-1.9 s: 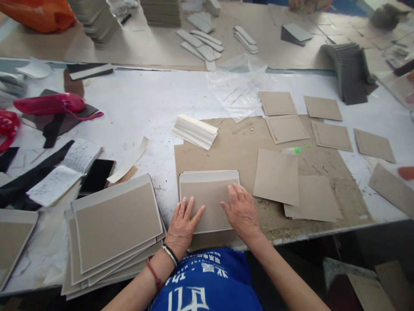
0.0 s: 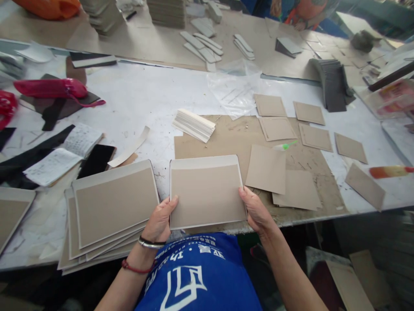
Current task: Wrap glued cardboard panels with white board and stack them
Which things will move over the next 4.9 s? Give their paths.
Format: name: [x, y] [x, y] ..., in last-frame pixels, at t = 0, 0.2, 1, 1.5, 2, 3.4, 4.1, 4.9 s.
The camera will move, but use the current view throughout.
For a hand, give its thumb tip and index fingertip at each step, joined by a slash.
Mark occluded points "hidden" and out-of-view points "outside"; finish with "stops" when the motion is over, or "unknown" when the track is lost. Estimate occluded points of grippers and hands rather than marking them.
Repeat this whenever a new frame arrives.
white board faced with brown cardboard: [207, 192] [205, 192] [201, 187] stops
left hand: [181, 198]/[184, 195] [181, 199]/[182, 196] [181, 193]/[181, 192] [183, 189]/[183, 189] [184, 188]/[184, 189] [184, 189]/[184, 189] [184, 189]/[184, 188] [179, 190]/[182, 190]
right hand: [239, 188]/[230, 184] [233, 192]/[229, 188] [228, 189]/[224, 188] [231, 204]/[228, 186] [232, 203]/[226, 188] [233, 201]/[227, 189] [236, 193]/[231, 185] [227, 191]/[224, 191]

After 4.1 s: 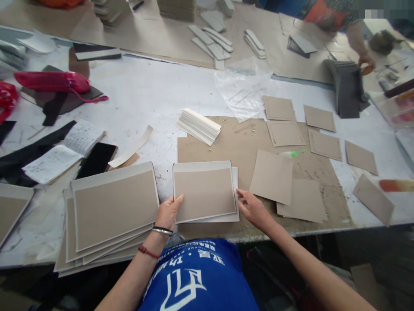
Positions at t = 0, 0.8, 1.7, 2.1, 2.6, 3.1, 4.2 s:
white board faced with brown cardboard: [204, 191] [205, 193] [204, 192] [205, 191] [204, 189] [205, 190] [112, 202]
right hand: [240, 202]/[235, 193] [231, 200]/[227, 199] [239, 187]/[238, 189] [222, 172]/[223, 175] [222, 172]/[223, 176] [222, 172]/[222, 175] [189, 201]/[187, 199]

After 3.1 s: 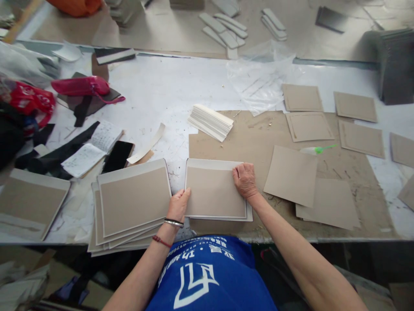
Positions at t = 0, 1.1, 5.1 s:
white board faced with brown cardboard: [215, 188] [127, 202] [127, 202]
glued brown cardboard panel: [408, 194] [408, 194] [344, 202]
right hand: [234, 169]/[234, 173] [200, 198]/[197, 196] [377, 218]/[372, 213]

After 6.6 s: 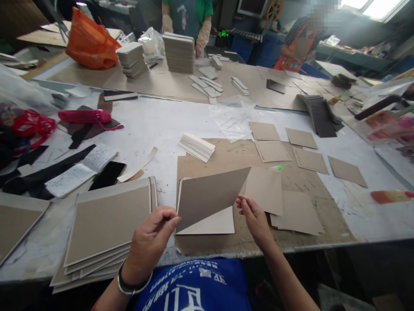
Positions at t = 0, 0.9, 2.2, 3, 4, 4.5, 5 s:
glued brown cardboard panel: [210, 199] [206, 208] stops
right hand: [243, 201]/[237, 198] [231, 213]/[234, 218] stops

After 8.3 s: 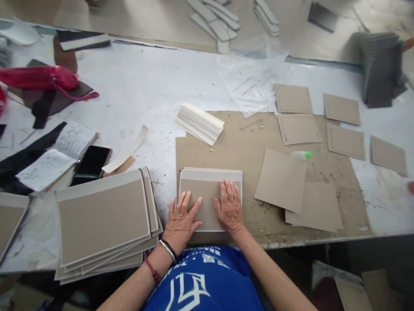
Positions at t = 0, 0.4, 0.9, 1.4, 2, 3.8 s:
glued brown cardboard panel: [210, 205] [210, 212] [210, 228] [205, 245] [203, 242] hidden
white board: [211, 175] [211, 176] [214, 179] [210, 182] [206, 182] hidden
left hand: [200, 219]/[201, 200] [183, 214]/[179, 201] [178, 215]/[180, 202] [179, 228]/[183, 216] [176, 228]/[178, 218] unknown
right hand: [218, 200]/[223, 184] [245, 211]/[240, 198] [242, 212]/[243, 202] [245, 214]/[238, 207] [237, 216]/[233, 207] [249, 203]/[249, 196]

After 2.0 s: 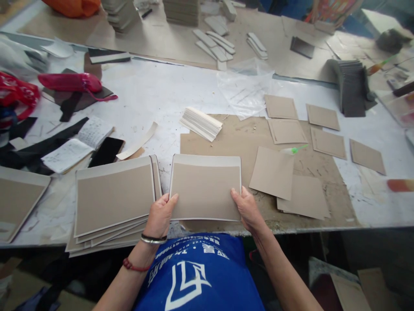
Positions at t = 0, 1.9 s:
right hand: [232, 188]/[228, 185] [243, 188]/[243, 183]

